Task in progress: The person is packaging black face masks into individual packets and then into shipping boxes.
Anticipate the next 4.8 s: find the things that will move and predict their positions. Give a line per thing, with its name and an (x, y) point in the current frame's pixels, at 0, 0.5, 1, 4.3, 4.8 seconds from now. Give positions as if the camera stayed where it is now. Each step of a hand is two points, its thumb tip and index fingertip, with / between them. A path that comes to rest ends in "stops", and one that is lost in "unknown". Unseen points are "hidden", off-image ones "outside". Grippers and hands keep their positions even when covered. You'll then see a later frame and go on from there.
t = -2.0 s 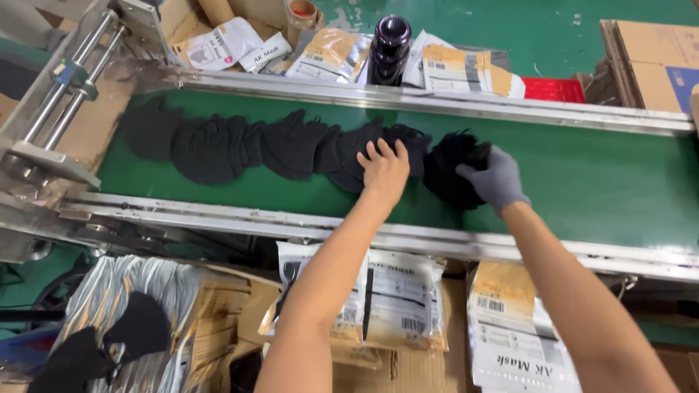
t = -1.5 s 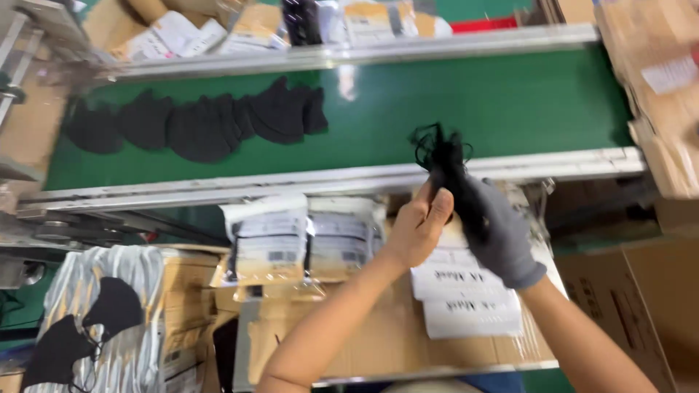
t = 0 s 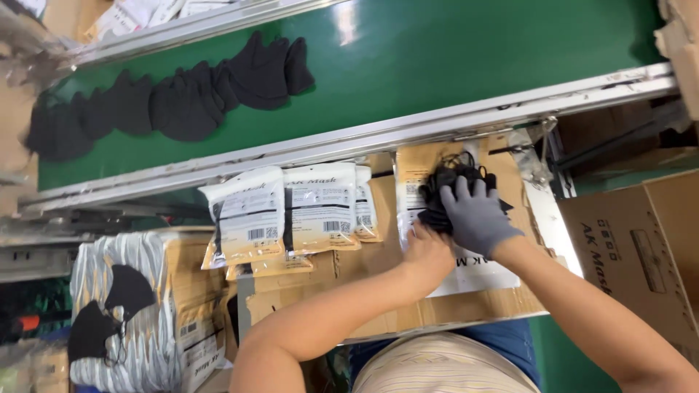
bunch of black face masks: (453, 193) (472, 226) (494, 230) hidden hidden
white and orange AK Mask packet: (426, 196) (434, 185) (433, 210) (305, 208) (305, 208)
left hand: (439, 252)/(437, 229) (432, 247)/(445, 240) (458, 233)/(462, 207) unknown
right hand: (459, 224)/(448, 187) (487, 242)/(471, 209) (481, 231)/(475, 223) unknown

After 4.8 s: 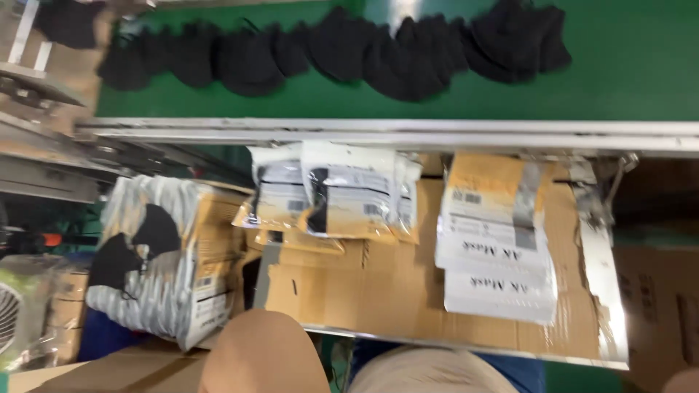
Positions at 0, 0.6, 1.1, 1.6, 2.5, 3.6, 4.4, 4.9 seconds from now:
bunch of black face masks: (459, 52) (459, 52) (604, 36) (672, 74) (457, 68) (498, 209) (506, 211) (531, 272)
white and orange AK Mask packet: (494, 215) (494, 215) (494, 215) (494, 215) (494, 215) (494, 215) (494, 215) (463, 213)

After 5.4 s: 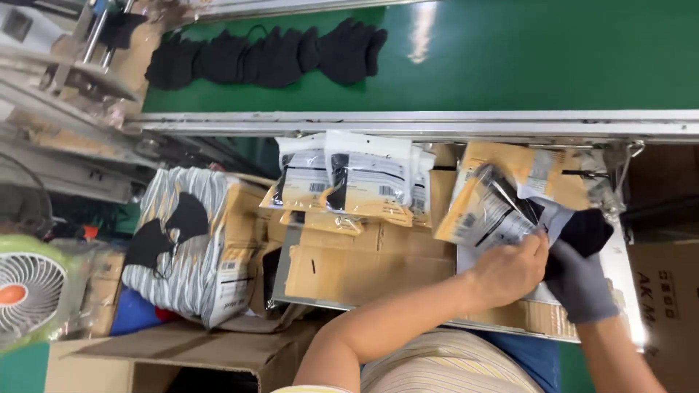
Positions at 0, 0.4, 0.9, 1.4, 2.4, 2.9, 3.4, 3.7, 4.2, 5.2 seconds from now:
bunch of black face masks: (579, 233) (544, 286) hidden hidden hidden hidden hidden hidden hidden hidden
white and orange AK Mask packet: (497, 213) (468, 274) (489, 229) (330, 169) (314, 187) (320, 194) (323, 189) stops
bunch of black face masks: (289, 57) (289, 57) (289, 57) (289, 57) (289, 57) (289, 57) (289, 57) (289, 57) (419, 72) (526, 157)
left hand: (528, 256)/(532, 236) (534, 283)/(538, 246) (472, 232)/(474, 229) (293, 120)/(289, 132) (377, 171)/(353, 136) (383, 176)/(359, 141) (323, 109)/(309, 71) (309, 88)/(307, 68) (367, 84)/(366, 58) (506, 162)/(485, 126)
right hand: (535, 260)/(532, 251) (515, 298)/(509, 274) (491, 259)/(501, 232) (436, 226)/(441, 222) (386, 226)/(358, 186) (584, 120)/(589, 119) (625, 135)/(627, 146) (628, 142)/(638, 144) (617, 109)/(665, 115) (517, 187)/(543, 146)

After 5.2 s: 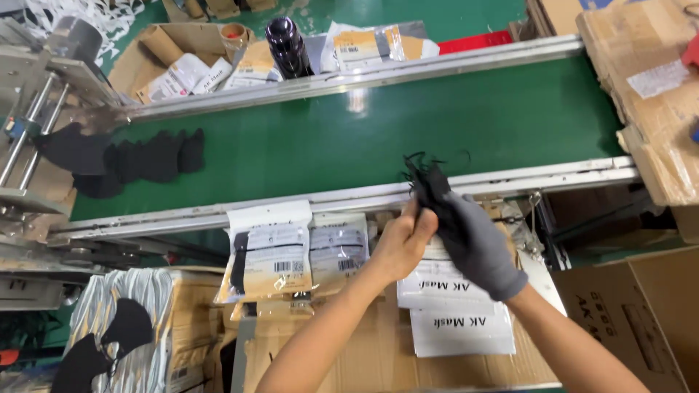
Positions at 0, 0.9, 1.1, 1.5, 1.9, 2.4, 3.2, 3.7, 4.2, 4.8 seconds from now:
bunch of black face masks: (439, 202) (436, 251) (464, 235) (466, 242) (471, 304) (449, 309) hidden hidden hidden hidden
white and orange AK Mask packet: (437, 273) (437, 273) (437, 273) (442, 262) (419, 252) (432, 303) (446, 371) (441, 362) (290, 260) hidden
left hand: (426, 208)/(407, 179) (419, 270)/(433, 211) (428, 288)/(425, 263) (434, 297)/(442, 285) (444, 265)/(446, 255) (454, 321)/(457, 295) (455, 330)/(469, 327) (440, 318)/(435, 318) (327, 258)/(311, 219) (525, 263)/(530, 206)
right hand: (442, 225)/(454, 189) (441, 272)/(431, 235) (481, 261)/(468, 227) (482, 266)/(465, 229) (481, 307)/(472, 290) (448, 324)/(442, 307) (472, 348)/(471, 324) (439, 337)/(434, 326) (469, 289)/(469, 267) (668, 139)/(662, 140)

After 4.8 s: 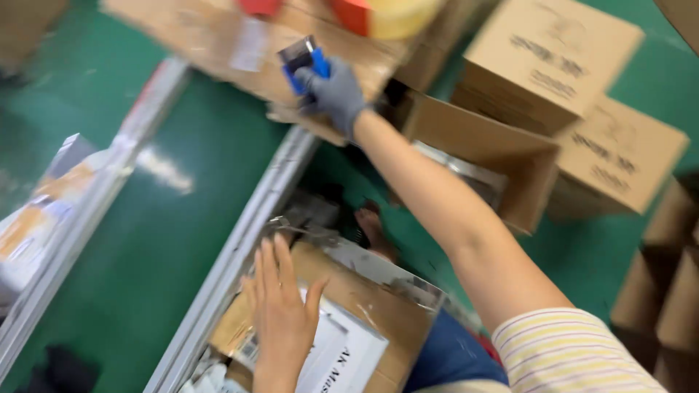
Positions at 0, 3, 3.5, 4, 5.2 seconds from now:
bunch of black face masks: hidden (134, 334) (173, 268) (211, 257) (301, 339)
left hand: (323, 281)/(276, 242) outside/(90, 389) (200, 290)/(147, 274) (184, 297)/(162, 285) (318, 348)/(240, 321)
right hand: (307, 79)/(309, 79) (330, 153)/(345, 156) (205, 204)/(235, 170) (245, 224)/(242, 201) (318, 334)/(273, 281)

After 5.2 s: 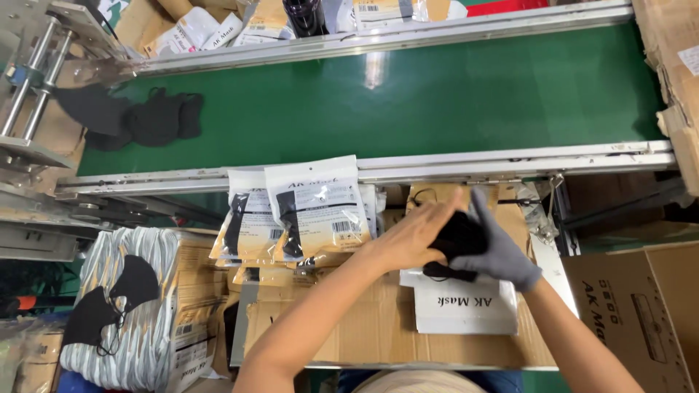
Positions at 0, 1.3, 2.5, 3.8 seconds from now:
bunch of black face masks: (457, 242) (470, 213) (495, 271) hidden
white and orange AK Mask packet: (442, 246) (442, 246) (452, 271) (278, 279)
left hand: (446, 262)/(449, 185) (462, 261)/(460, 255) (476, 301)/(482, 271) (206, 236)/(207, 245)
right hand: (451, 255)/(466, 192) (461, 245)/(452, 214) (463, 305)/(462, 289) (399, 307)/(397, 297)

